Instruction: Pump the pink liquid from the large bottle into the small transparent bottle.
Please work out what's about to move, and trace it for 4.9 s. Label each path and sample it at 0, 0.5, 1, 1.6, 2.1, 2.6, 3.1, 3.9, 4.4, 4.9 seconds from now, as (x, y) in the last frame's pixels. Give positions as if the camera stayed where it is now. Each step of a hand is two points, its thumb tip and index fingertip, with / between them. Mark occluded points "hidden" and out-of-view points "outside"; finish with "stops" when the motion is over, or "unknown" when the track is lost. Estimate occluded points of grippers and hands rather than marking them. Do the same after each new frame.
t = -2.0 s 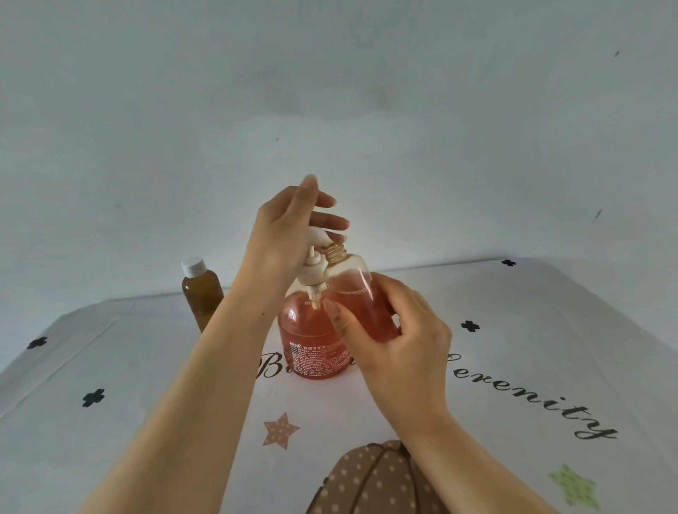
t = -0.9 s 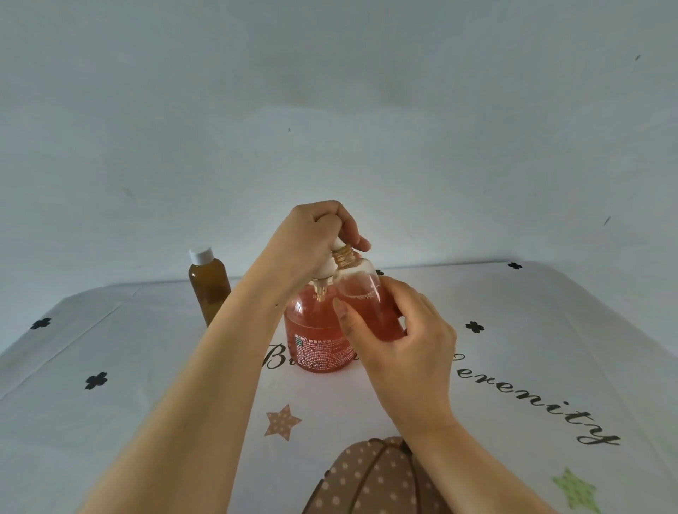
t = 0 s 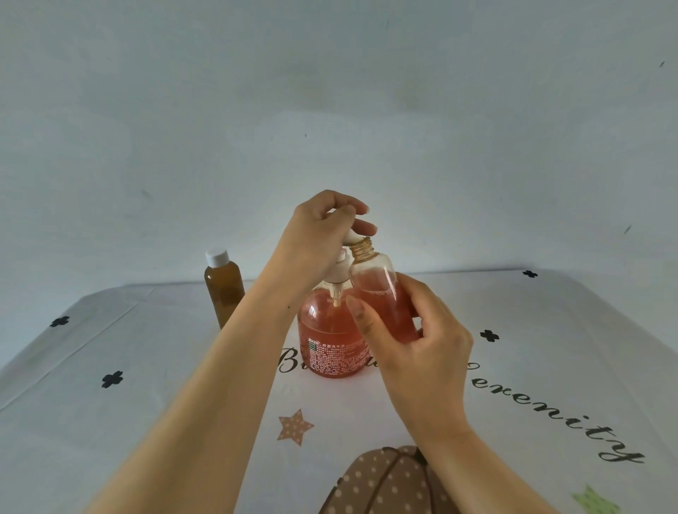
left hand: (347, 213)/(369, 213) (345, 231)/(382, 237) (349, 204)/(370, 208) (357, 202)/(372, 210) (347, 231)/(382, 237) (354, 212)/(373, 216) (355, 202)/(370, 208) (346, 232)/(382, 234) (352, 190)/(366, 204) (352, 201)/(365, 205)

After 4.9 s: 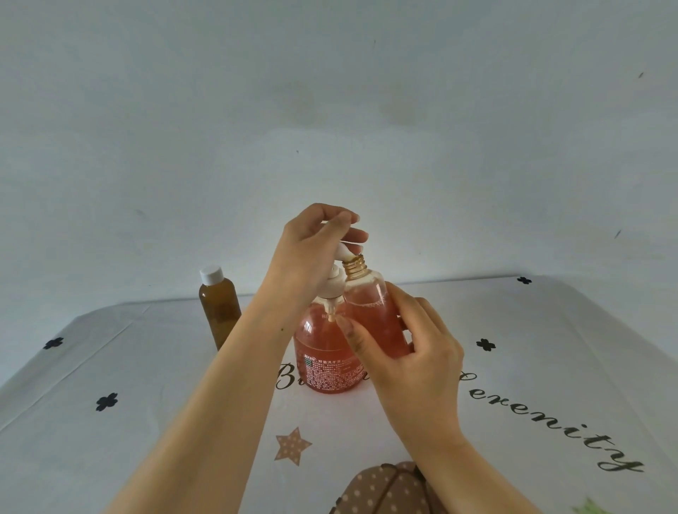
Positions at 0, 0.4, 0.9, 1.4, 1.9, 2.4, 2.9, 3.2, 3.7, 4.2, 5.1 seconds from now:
left hand: (344, 216)/(357, 220) (338, 239)/(370, 231) (338, 250)/(376, 251) (335, 215)/(356, 222) (346, 224)/(365, 230) (343, 247)/(379, 246) (339, 204)/(363, 226) (337, 210)/(354, 223) (340, 235)/(372, 241) (340, 248)/(375, 253) (346, 237)/(370, 235)
right hand: (346, 314)/(371, 281) (346, 316)/(370, 282) (346, 321)/(366, 290) (344, 318)/(367, 287) (344, 314)/(368, 284) (343, 322)/(366, 294) (344, 316)/(365, 286) (342, 316)/(364, 288) (343, 317)/(365, 288) (342, 320)/(364, 290) (342, 316)/(365, 284)

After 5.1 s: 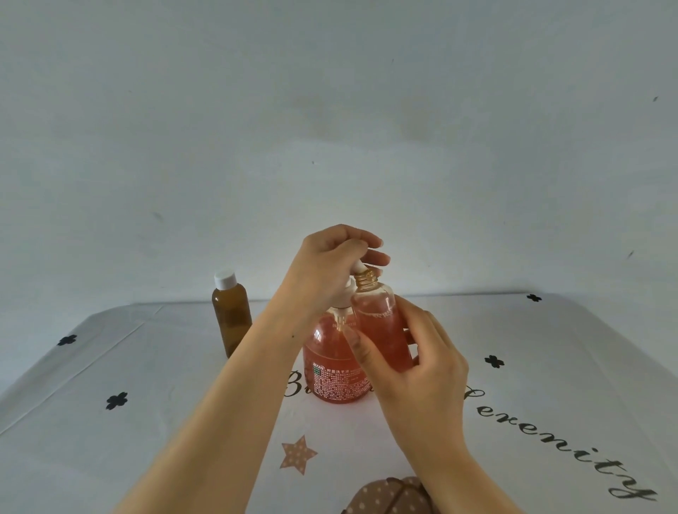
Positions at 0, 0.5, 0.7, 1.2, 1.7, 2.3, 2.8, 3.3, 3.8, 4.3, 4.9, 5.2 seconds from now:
left hand: (359, 248)/(382, 247) (352, 259)/(382, 269) (355, 258)/(381, 268) (360, 219)/(372, 241) (355, 253)/(383, 253) (357, 252)/(385, 264) (363, 225)/(377, 241) (354, 238)/(384, 246) (352, 252)/(391, 257) (342, 211)/(362, 221) (353, 245)/(381, 248) (354, 249)/(388, 249)
right hand: (354, 326)/(376, 295) (355, 337)/(375, 306) (355, 332)/(375, 302) (353, 331)/(373, 298) (353, 326)/(373, 299) (353, 330)/(372, 305) (354, 326)/(373, 299) (354, 325)/(371, 297) (351, 332)/(369, 307) (352, 326)/(376, 294) (349, 325)/(372, 295) (348, 330)/(371, 299)

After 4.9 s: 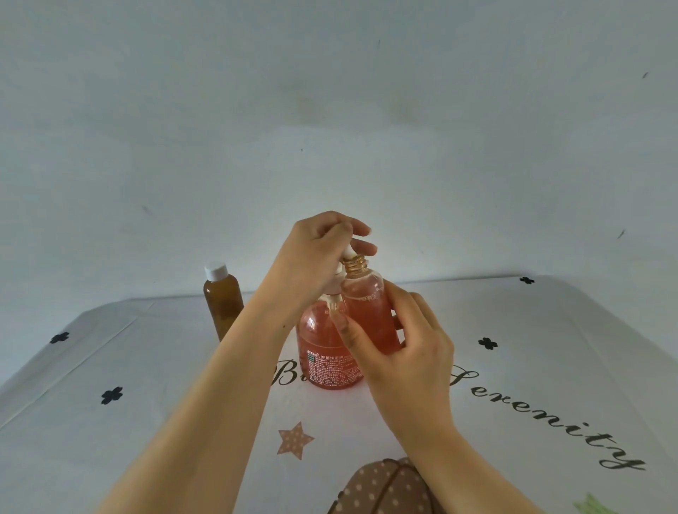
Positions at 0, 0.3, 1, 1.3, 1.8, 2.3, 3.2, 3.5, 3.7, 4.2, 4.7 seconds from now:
left hand: (344, 231)/(372, 233) (345, 235)/(378, 234) (347, 204)/(365, 214) (350, 209)/(368, 223) (343, 228)/(373, 234) (346, 237)/(381, 240) (347, 230)/(373, 231) (347, 233)/(377, 230) (347, 238)/(381, 236) (348, 234)/(384, 234) (351, 208)/(369, 217)

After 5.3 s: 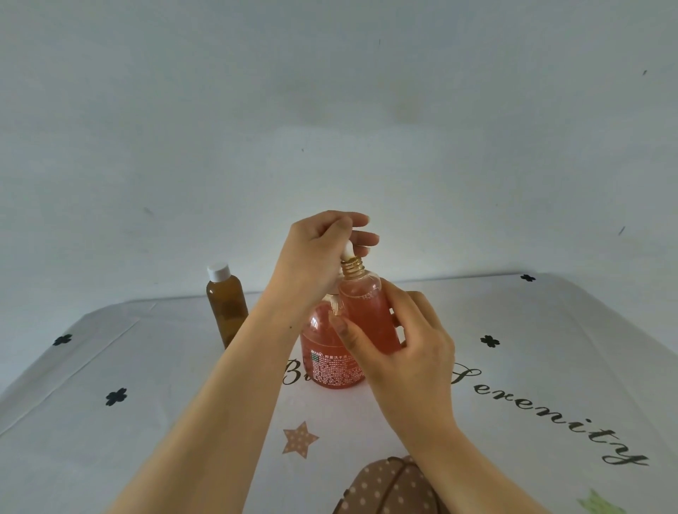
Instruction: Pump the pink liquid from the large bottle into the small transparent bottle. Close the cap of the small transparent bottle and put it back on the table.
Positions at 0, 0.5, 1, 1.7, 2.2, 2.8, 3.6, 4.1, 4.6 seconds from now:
small transparent bottle: (367, 307) (371, 312) (372, 308) (464, 278) (526, 296) (492, 306) (462, 316) stops
small white screw cap: hidden hidden hidden (443, 337) (439, 313) (435, 288) (449, 273) (456, 277) (448, 279)
left hand: (341, 220)/(370, 219) (345, 234)/(375, 231) (342, 209)/(373, 227) (385, 176)/(410, 160) (451, 326)/(453, 297) (443, 285)/(441, 272) (454, 274)/(444, 266) (466, 274)/(447, 271) (456, 275)/(445, 255)
right hand: (339, 313)/(365, 278) (344, 317)/(366, 288) (344, 315)/(366, 285) (441, 273)/(456, 253) (498, 289)/(515, 281) (467, 299)/(480, 283) (439, 323)/(447, 295) (438, 323)/(446, 295) (434, 324)/(443, 299)

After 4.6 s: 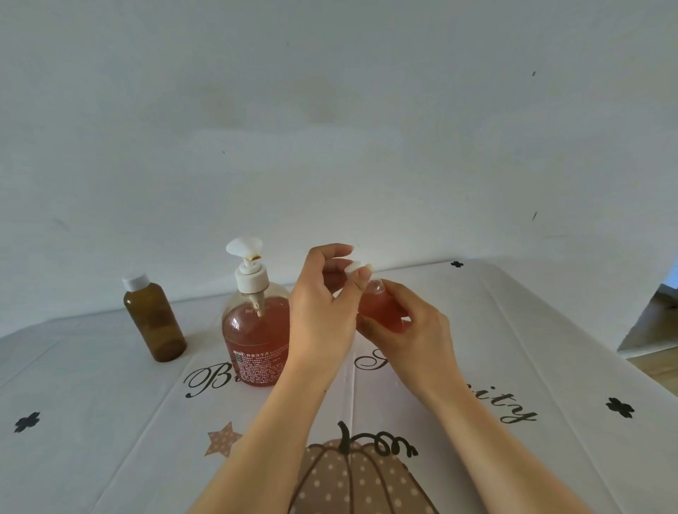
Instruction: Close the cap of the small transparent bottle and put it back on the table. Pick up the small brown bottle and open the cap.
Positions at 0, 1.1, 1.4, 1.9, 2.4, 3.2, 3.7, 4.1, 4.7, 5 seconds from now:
small transparent bottle: (379, 305) (381, 304) (380, 304) (379, 306) (379, 329) (363, 284) (335, 287) stops
small white screw cap: (358, 270) (361, 271) (360, 271) (355, 272) (364, 278) (363, 249) (348, 253) stops
small brown bottle: (154, 318) (154, 318) (154, 318) (154, 318) (154, 318) (154, 318) (154, 318) (154, 318) (235, 350) (237, 352)
left hand: (366, 265)/(355, 248) (365, 269)/(359, 242) (366, 264)/(352, 241) (372, 262)/(367, 267) (382, 276)/(375, 278) (346, 261)/(354, 249) (190, 237)/(205, 235) (161, 311)/(109, 285) (249, 353)/(229, 311) (257, 360)/(235, 327)
right hand: (352, 314)/(362, 289) (352, 313)/(362, 287) (351, 312)/(363, 286) (349, 313)/(361, 287) (353, 333)/(360, 324) (349, 282)/(353, 264) (359, 249)/(362, 225) (310, 277)/(293, 262) (247, 308)/(264, 315) (250, 314)/(261, 321)

